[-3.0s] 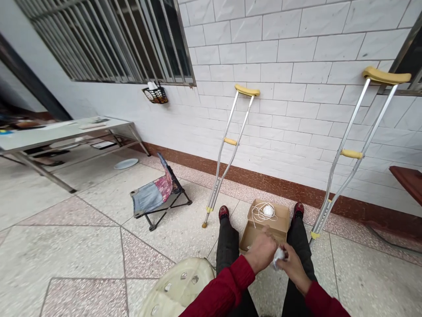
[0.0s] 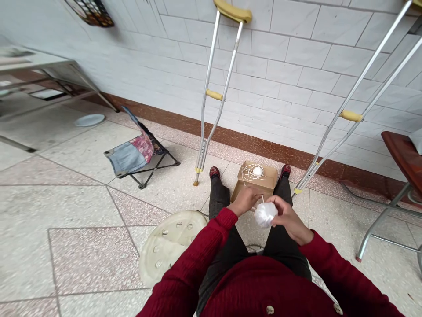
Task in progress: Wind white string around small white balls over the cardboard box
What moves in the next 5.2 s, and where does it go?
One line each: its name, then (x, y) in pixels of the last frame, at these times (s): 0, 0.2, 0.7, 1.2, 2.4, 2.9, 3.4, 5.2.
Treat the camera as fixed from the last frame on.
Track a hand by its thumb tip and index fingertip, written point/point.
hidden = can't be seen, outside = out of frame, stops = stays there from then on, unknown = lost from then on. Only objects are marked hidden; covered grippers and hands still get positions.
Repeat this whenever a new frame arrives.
white ball of plastic string: (266, 214) (269, 210) (269, 181) (273, 213) (264, 202) (263, 210) (255, 224) (260, 220)
right hand: (270, 215)/(268, 202) (271, 217)/(273, 206) (272, 183)/(274, 176) (277, 219)/(276, 204) (266, 204)/(265, 201) (267, 214)/(263, 199) (259, 228)/(257, 216) (262, 220)/(262, 214)

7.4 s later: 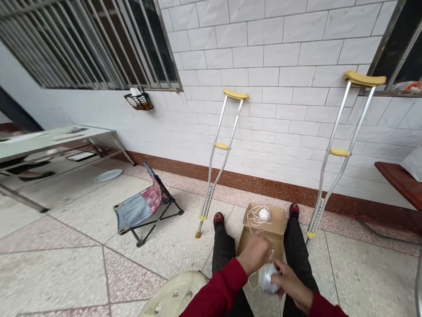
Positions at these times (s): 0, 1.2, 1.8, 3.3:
white ball of plastic string: (268, 278) (280, 231) (276, 270) (268, 278)
left hand: (270, 248)/(268, 254) (276, 254)/(275, 261) (269, 237)/(268, 243) (267, 250)/(265, 259)
right hand: (272, 277)/(268, 267) (282, 230)/(282, 226) (279, 273)/(275, 259) (274, 281)/(267, 265)

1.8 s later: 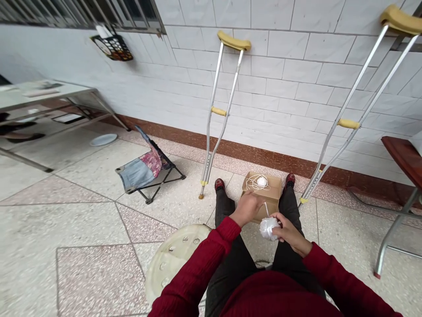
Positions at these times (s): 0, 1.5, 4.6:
white ball of plastic string: (269, 228) (263, 235) (266, 227)
left hand: (264, 202)/(263, 207) (262, 212)/(260, 219) (268, 197)/(266, 203)
right hand: (272, 230)/(269, 220) (268, 238)/(262, 225) (269, 229)/(269, 220)

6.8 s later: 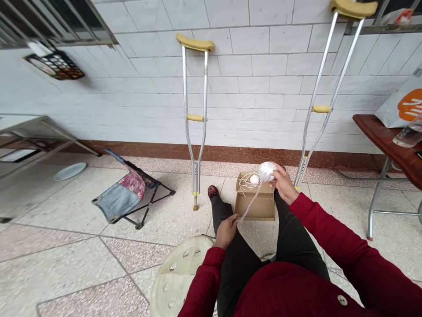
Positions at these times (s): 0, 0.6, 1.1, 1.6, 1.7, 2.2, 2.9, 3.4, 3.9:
white ball of plastic string: (267, 172) (263, 175) (263, 188) (268, 225) (266, 221) (263, 200) (258, 204) (258, 204) hidden
left hand: (238, 221)/(241, 220) (260, 188)/(262, 190) (252, 201)/(257, 210) (264, 224)/(264, 233) (263, 220)/(264, 228) (259, 197)/(261, 202) (255, 194)/(257, 199) (255, 197)/(257, 200) (258, 200)/(261, 205)
right hand: (271, 173)/(269, 163) (266, 179)/(265, 164) (265, 193)/(265, 178) (269, 227)/(268, 216) (268, 224)/(267, 213) (269, 199)/(263, 192) (261, 217)/(260, 217) (253, 233)/(253, 231) (253, 227)/(255, 231)

